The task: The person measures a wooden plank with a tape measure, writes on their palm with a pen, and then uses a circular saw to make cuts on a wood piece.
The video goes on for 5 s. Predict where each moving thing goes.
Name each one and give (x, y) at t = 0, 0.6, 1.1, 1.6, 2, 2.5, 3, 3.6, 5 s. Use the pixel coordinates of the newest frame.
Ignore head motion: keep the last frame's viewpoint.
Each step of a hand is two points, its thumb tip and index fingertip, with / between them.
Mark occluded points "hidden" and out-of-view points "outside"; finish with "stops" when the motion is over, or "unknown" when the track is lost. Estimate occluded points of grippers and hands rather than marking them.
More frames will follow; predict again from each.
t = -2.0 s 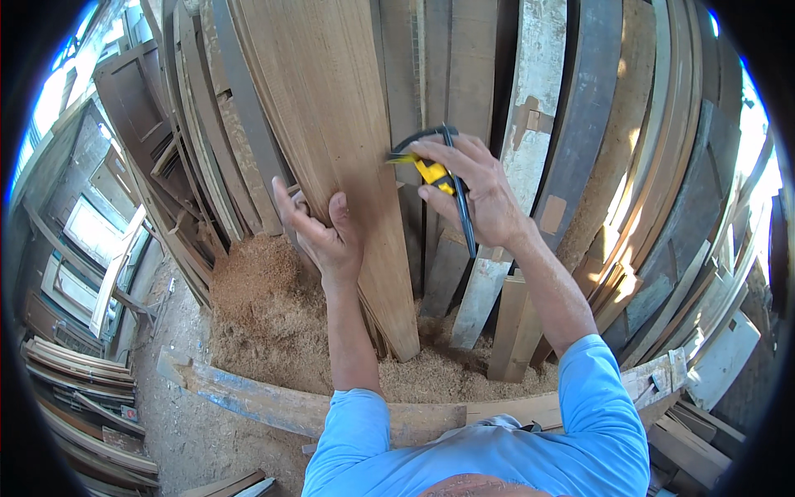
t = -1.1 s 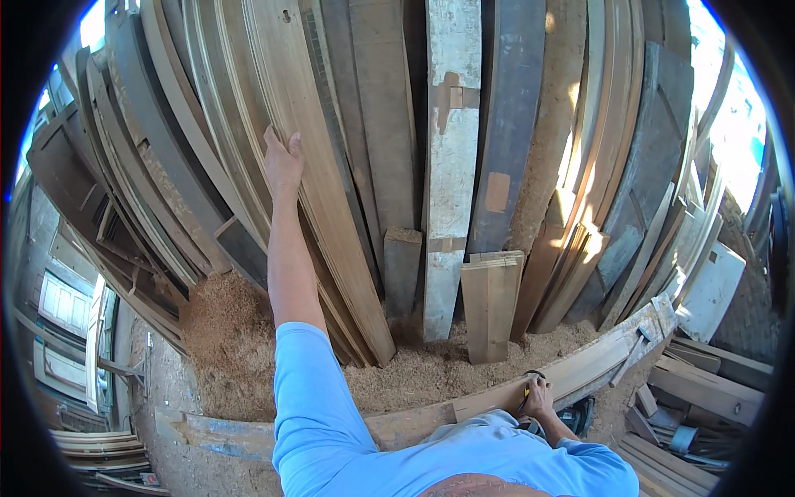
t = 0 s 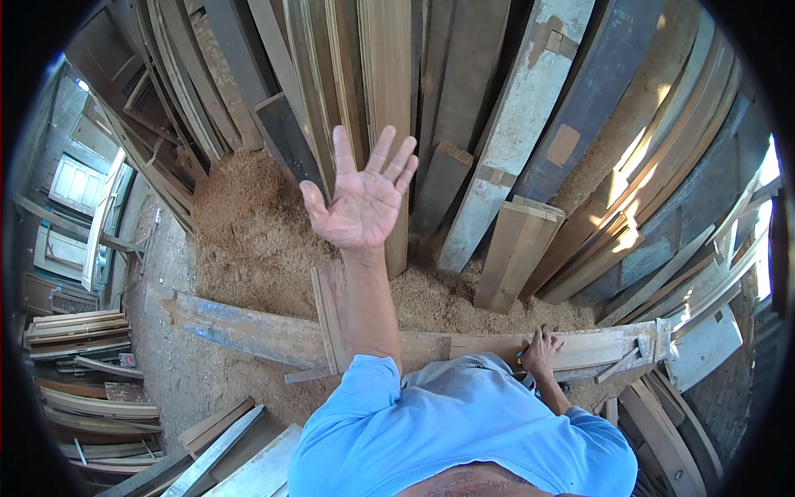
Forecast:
black pen: hidden (478, 314) (467, 310) (465, 313) (461, 312) (460, 307) (462, 303) (461, 309) (472, 306)
left hand: (299, 184)/(344, 125) (317, 283)/(359, 182) unknown
right hand: (525, 343)/(541, 327) (445, 292)/(446, 280) (430, 288)/(429, 280) (427, 291)/(428, 280) (420, 292)/(422, 282) (420, 288)/(421, 277) (426, 282)/(425, 274) (425, 289)/(426, 280) (440, 283)/(431, 266)

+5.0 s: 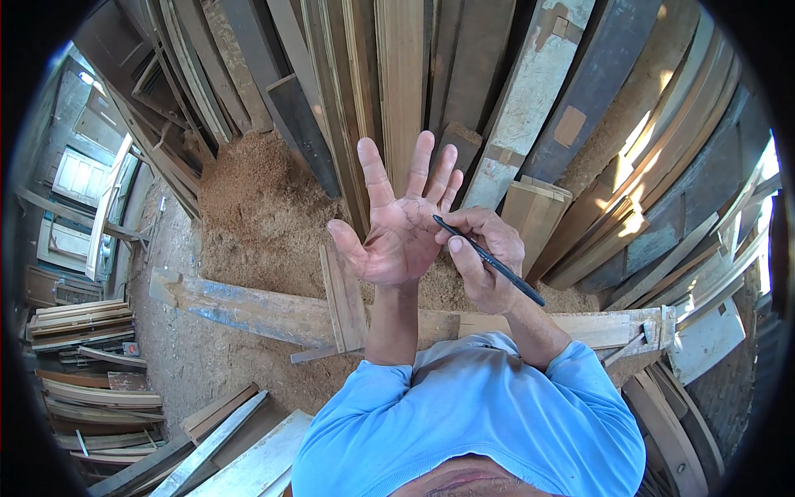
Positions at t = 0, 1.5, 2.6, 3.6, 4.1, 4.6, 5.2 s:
yellow and black tape measure: hidden (535, 339) (539, 330) (595, 339) hidden hidden hidden
black pen: (489, 260) hidden hidden hidden (670, 349) (669, 337) (663, 328)
right hand: (458, 236)/(449, 220) (537, 343)/(554, 329) (538, 340)/(540, 325) (604, 306)/(601, 295) (663, 344)/(658, 326) (651, 337)/(647, 326) (645, 323)/(644, 314)

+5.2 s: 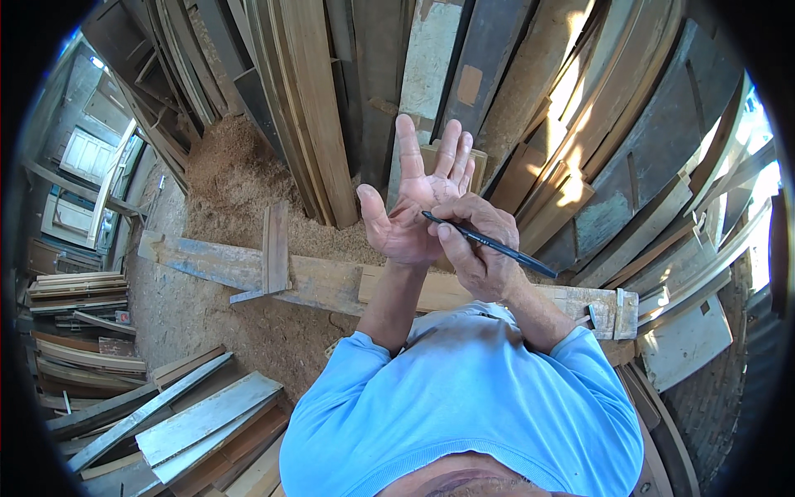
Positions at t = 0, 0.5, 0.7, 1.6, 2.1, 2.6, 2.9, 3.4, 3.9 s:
right hand: (445, 230)/(440, 217) (449, 233)/(442, 223) (445, 234)/(438, 226) (451, 244)/(444, 235) (455, 235)/(450, 228) (457, 225)/(450, 216) (459, 231)/(452, 222) (448, 240)/(439, 225) (451, 250)/(445, 239)

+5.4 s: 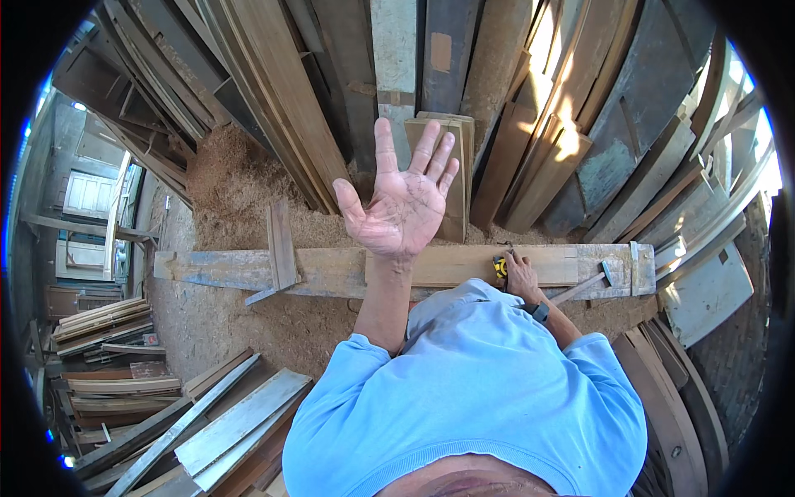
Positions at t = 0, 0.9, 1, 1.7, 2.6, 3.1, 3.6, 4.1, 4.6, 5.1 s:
yellow and black tape measure: (502, 266) (479, 287) (477, 288) (511, 271) (498, 273) stops
left hand: (334, 182)/(385, 119) (470, 287)/(469, 287) (469, 289)/(467, 288) (368, 275)/(363, 276) (379, 272)/(377, 269) stops
right hand: (501, 281)/(507, 255) (468, 295)/(471, 291) (466, 296)/(471, 292) (505, 271)/(516, 267) (496, 275)/(506, 271) stops

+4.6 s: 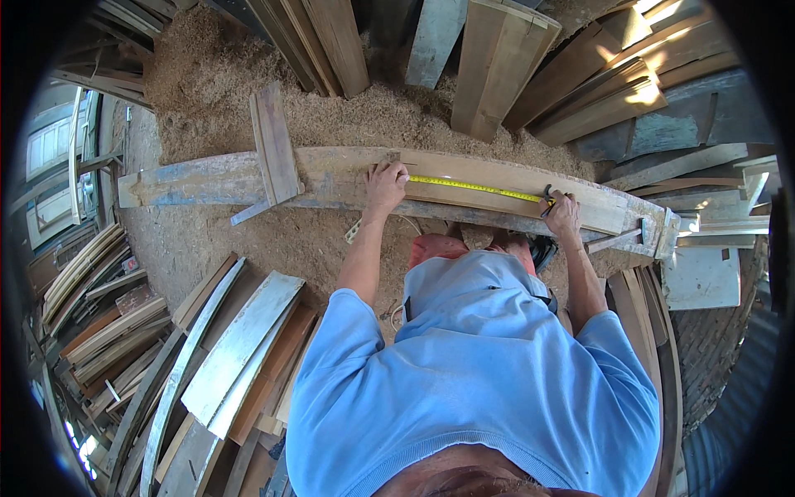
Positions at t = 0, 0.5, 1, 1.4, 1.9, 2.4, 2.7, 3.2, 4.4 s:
yellow and black tape measure: (549, 204) (550, 203) (619, 223) (617, 222) (616, 222) (631, 240) (640, 242) (648, 235) (668, 241)
left hand: (405, 178)/(402, 175) (399, 180)/(397, 172) (377, 181)/(371, 175) (366, 181)/(360, 174) (370, 181)/(365, 175) (539, 226)/(559, 184) (533, 222)/(563, 185) (529, 222)/(559, 182) (526, 221)/(559, 180)
right hand: (544, 203)/(552, 196) (542, 203)/(554, 196) (610, 222)/(620, 218) (616, 220)/(625, 216) (615, 221)/(623, 218) (624, 233)/(627, 235) (635, 237)/(638, 242) (644, 229)/(645, 232) (640, 233)/(648, 234)

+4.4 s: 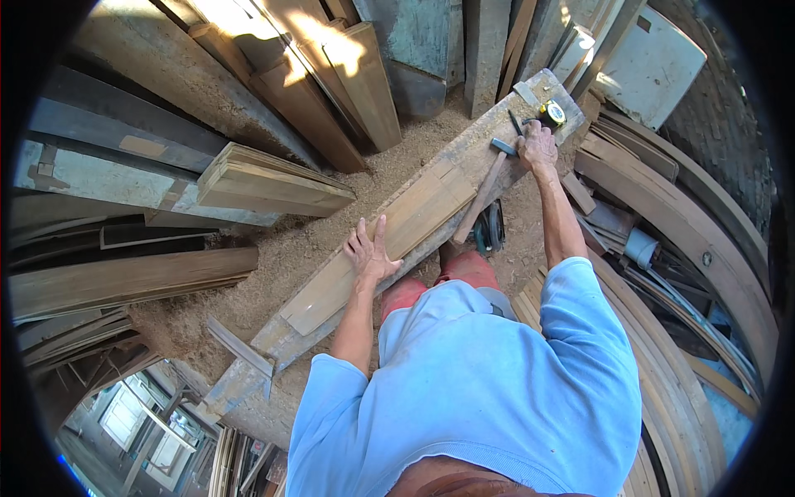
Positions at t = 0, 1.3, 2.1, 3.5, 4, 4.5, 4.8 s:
teal circular saw: (488, 226) (488, 226) (488, 226) (495, 313) (474, 319) (478, 325) (473, 327)
left hand: (398, 264)/(382, 215) (389, 244)/(374, 196) (385, 248)/(401, 225) (400, 242)/(410, 214) (408, 238)/(411, 203) (464, 235)/(468, 207) (478, 243)/(484, 223)
right hand: (522, 138)/(534, 126) (448, 329)/(456, 323) (479, 274)/(483, 271) (493, 323)/(501, 318) (467, 326)/(477, 322) (473, 330)/(479, 328) (470, 332)/(471, 335)

